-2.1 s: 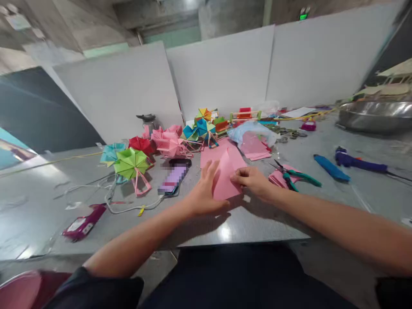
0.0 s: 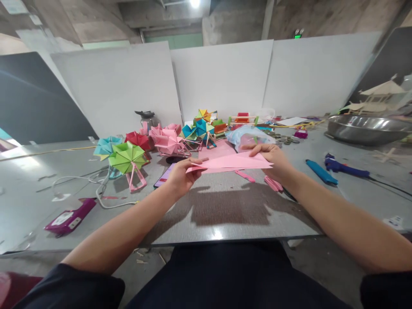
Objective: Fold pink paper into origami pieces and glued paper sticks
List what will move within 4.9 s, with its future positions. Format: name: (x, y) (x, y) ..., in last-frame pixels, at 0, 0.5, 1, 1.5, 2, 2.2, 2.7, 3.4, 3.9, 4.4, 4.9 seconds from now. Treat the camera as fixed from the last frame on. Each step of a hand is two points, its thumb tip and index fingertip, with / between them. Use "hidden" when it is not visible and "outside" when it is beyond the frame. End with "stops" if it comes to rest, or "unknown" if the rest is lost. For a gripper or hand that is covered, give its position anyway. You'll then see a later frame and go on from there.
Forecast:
pink paper sheet: (230, 162) (237, 204) (222, 192) (223, 200) (221, 193) (223, 195) (220, 198) (217, 193) (208, 168) (223, 181) (219, 183)
left hand: (198, 164)/(199, 163) (225, 202)/(229, 202) (227, 193)/(226, 187) (226, 181)/(224, 180) (222, 183)/(205, 153) (218, 175)/(217, 162) (216, 178)/(220, 170) (220, 172)/(213, 159) (202, 166)/(203, 163) (217, 188)/(224, 189) (220, 184)/(224, 184)
right hand: (248, 158)/(252, 156) (244, 173)/(253, 175) (239, 153)/(233, 161) (223, 180)/(232, 182) (233, 165)/(237, 173) (231, 166)/(235, 172) (231, 165)/(236, 173) (228, 162)/(235, 173) (219, 158)/(221, 163) (234, 179)/(223, 183) (230, 180)/(216, 180)

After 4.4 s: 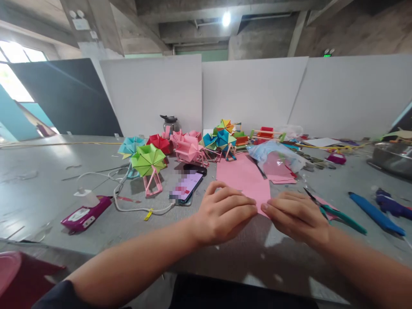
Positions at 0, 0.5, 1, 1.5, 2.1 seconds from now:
pink paper sheet: (256, 206) (251, 208) (245, 204) (251, 198) (242, 202)
left hand: (249, 214)/(259, 217) (254, 210)/(259, 210) (253, 207)/(256, 208) (253, 202)/(254, 203) (252, 205)/(255, 201)
right hand: (268, 205)/(258, 210) (265, 206)/(250, 204) (261, 201)/(249, 202) (260, 200)/(250, 191) (260, 194)/(253, 199)

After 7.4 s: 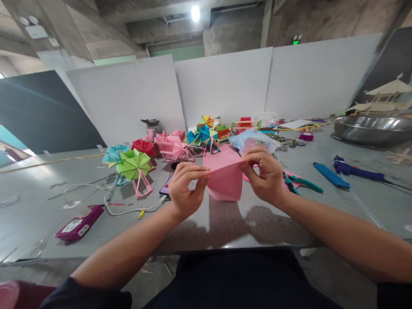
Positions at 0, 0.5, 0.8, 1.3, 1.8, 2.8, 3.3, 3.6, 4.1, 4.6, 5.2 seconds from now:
pink paper sheet: (225, 178) (225, 181) (229, 175) (241, 156) (221, 166) (225, 208) (213, 207) (216, 200) (224, 195) (230, 185) (226, 182)
left hand: (208, 176)/(211, 178) (221, 195)/(229, 196) (218, 177)/(218, 180) (204, 162)/(201, 162) (205, 162)/(198, 162) (223, 178)/(212, 161) unknown
right hand: (242, 166)/(241, 165) (232, 197)/(229, 205) (247, 165)/(245, 171) (259, 134)/(264, 138) (231, 174)/(236, 174) (235, 168)/(230, 173) (223, 175)/(230, 179) (225, 169)/(231, 174) (237, 158)/(245, 175) (243, 156)/(251, 172) (237, 164)/(242, 181)

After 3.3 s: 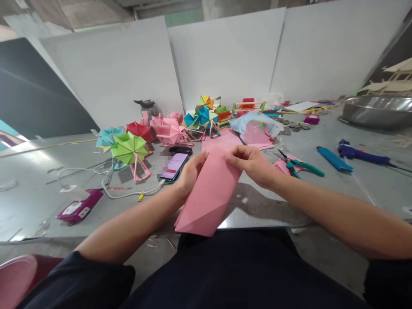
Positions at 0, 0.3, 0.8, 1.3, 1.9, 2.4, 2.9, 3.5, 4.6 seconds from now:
pink paper sheet: (212, 191) (215, 184) (224, 179) (229, 168) (226, 166) (229, 169) (226, 165) (220, 160) (204, 146)
right hand: (223, 158)/(230, 163) (225, 152)/(231, 157) (238, 140)/(246, 158) (245, 138)/(252, 156) (238, 146)/(242, 164) (241, 139)/(250, 155) (247, 129)/(246, 139) (229, 148)/(239, 164) (221, 161)/(230, 174)

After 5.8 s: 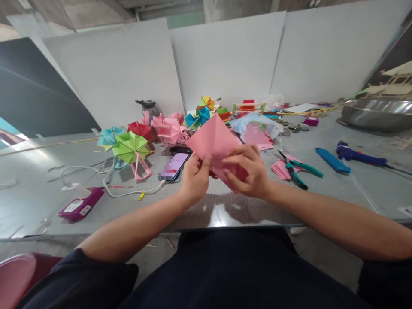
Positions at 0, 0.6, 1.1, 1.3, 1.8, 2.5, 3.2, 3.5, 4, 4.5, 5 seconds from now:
pink paper sheet: (217, 148) (230, 169) (227, 173) (228, 169) (228, 157) (223, 155) (221, 174) stops
left hand: (216, 153)/(213, 159) (221, 158)/(222, 156) (210, 157)/(212, 155) (219, 160)/(212, 148) (218, 158)/(216, 156) (216, 157)/(212, 157) (230, 188)/(234, 156) (231, 181)/(236, 163) (231, 180)/(237, 174) (231, 179)/(234, 177) (229, 178)/(230, 173)
right hand: (225, 170)/(223, 162) (228, 156)/(228, 154) (237, 154)/(231, 155) (231, 157)/(227, 146) (230, 156)/(232, 148) (237, 152)/(230, 153) (223, 184)/(222, 184) (231, 175)/(233, 170) (227, 180)/(230, 173) (229, 177)/(231, 178) (228, 176)/(227, 173)

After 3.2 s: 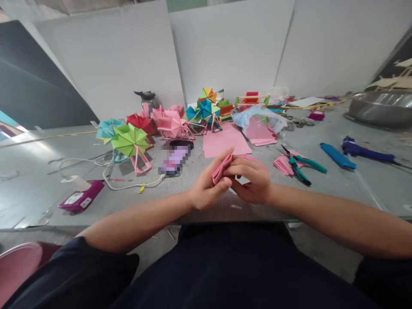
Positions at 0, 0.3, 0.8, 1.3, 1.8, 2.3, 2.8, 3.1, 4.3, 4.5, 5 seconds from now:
pink paper sheet: (222, 168) (220, 168) (221, 170) (220, 171) (220, 170) (223, 166) (225, 165) (227, 162) (230, 164) (231, 167) (231, 174)
left hand: (232, 183)/(236, 150) (232, 175)/(239, 157) (232, 174)/(239, 168) (233, 173)/(235, 171) (230, 173)/(232, 168) (232, 179)/(226, 148) (223, 159)/(223, 149) (232, 167)/(226, 152) (225, 161)/(232, 157) (232, 163)/(233, 166) (231, 165)/(225, 175)
right hand: (224, 179)/(223, 178) (233, 169)/(235, 164) (229, 174)/(231, 168) (231, 172)/(232, 172) (229, 170)/(229, 168) (220, 180)/(223, 171) (229, 158)/(230, 152) (228, 155)/(230, 150) (231, 155)/(235, 156) (230, 155)/(235, 158) (238, 158)/(235, 167)

